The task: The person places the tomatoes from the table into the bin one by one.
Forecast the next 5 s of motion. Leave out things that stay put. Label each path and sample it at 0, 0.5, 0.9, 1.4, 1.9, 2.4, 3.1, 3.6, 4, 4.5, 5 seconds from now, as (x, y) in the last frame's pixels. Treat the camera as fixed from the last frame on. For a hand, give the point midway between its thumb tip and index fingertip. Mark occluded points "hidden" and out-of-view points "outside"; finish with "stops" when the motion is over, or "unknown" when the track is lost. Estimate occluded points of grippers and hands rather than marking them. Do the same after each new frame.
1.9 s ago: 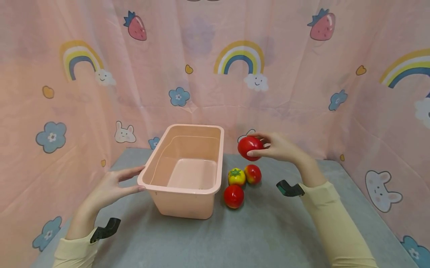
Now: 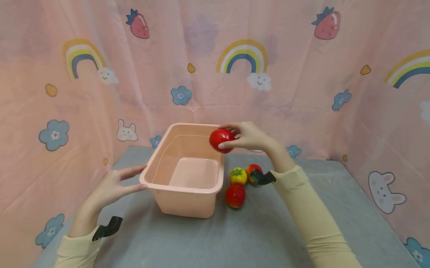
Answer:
red tomato: (222, 140) (213, 141) (209, 142) (204, 165) stops
right hand: (226, 138) (218, 138) (213, 141) (212, 143) (219, 146) (228, 151) (238, 161) (242, 170) (244, 177) (245, 184) (245, 190)

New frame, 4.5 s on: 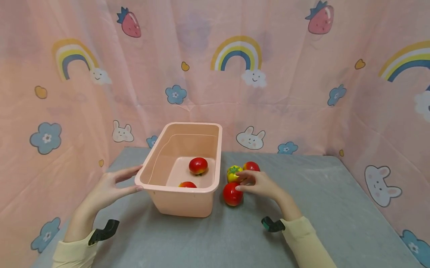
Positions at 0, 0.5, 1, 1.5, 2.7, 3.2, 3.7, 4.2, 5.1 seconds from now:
red tomato: (232, 194) (232, 194) (232, 194) (231, 194) (238, 188) (243, 183) (247, 178) (249, 174) (251, 168)
right hand: (242, 182) (242, 187) (240, 190) (240, 190) (248, 185) (252, 180) (256, 175) (258, 171) (259, 165)

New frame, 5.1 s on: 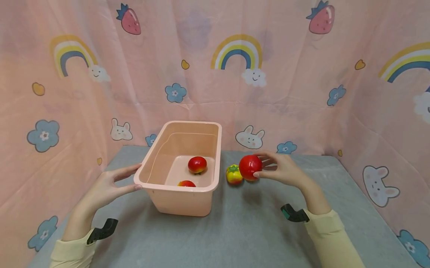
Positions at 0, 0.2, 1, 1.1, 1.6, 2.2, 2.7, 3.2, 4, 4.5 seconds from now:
red tomato: (251, 167) (249, 166) (241, 156) (240, 155) (233, 150) (222, 145) (211, 144) (202, 144) (194, 147) (181, 176)
right hand: (259, 164) (259, 163) (250, 154) (249, 154) (243, 149) (232, 143) (222, 141) (213, 140) (207, 140) (213, 141)

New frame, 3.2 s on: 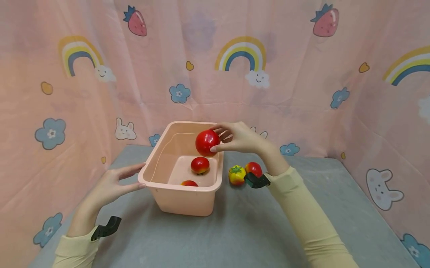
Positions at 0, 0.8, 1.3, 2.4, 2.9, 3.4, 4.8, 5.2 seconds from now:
red tomato: (208, 143) (199, 146) (186, 174) stops
right hand: (217, 141) (210, 140) (217, 142) (242, 151) (251, 155) (257, 159) (264, 170) (263, 169)

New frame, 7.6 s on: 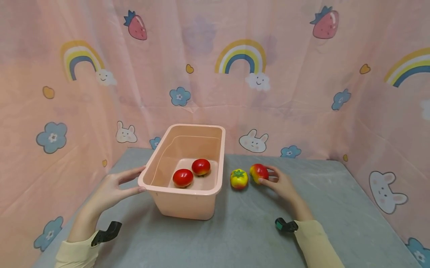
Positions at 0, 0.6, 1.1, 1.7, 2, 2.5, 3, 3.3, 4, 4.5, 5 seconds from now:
red and yellow tomato: (259, 173) (265, 171) (269, 169) (271, 165) (269, 163) (262, 159) (254, 153) (246, 150) (226, 146) (215, 144) (201, 161)
right hand: (267, 172) (273, 170) (277, 168) (278, 164) (277, 162) (270, 159) (263, 153) (254, 151) (235, 146) (224, 143) (215, 143)

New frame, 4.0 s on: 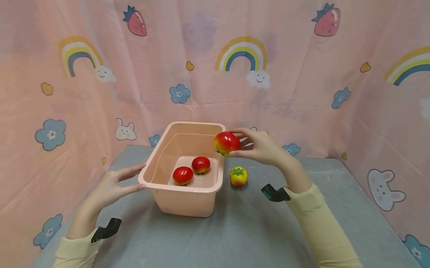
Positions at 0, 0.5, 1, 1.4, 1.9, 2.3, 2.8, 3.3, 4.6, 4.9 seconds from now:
red and yellow tomato: (227, 144) (217, 142) (202, 159) (188, 177) stops
right hand: (236, 144) (225, 141) (216, 141) (221, 143) (233, 149) (240, 155) (245, 161) (248, 167) (242, 174) (243, 174)

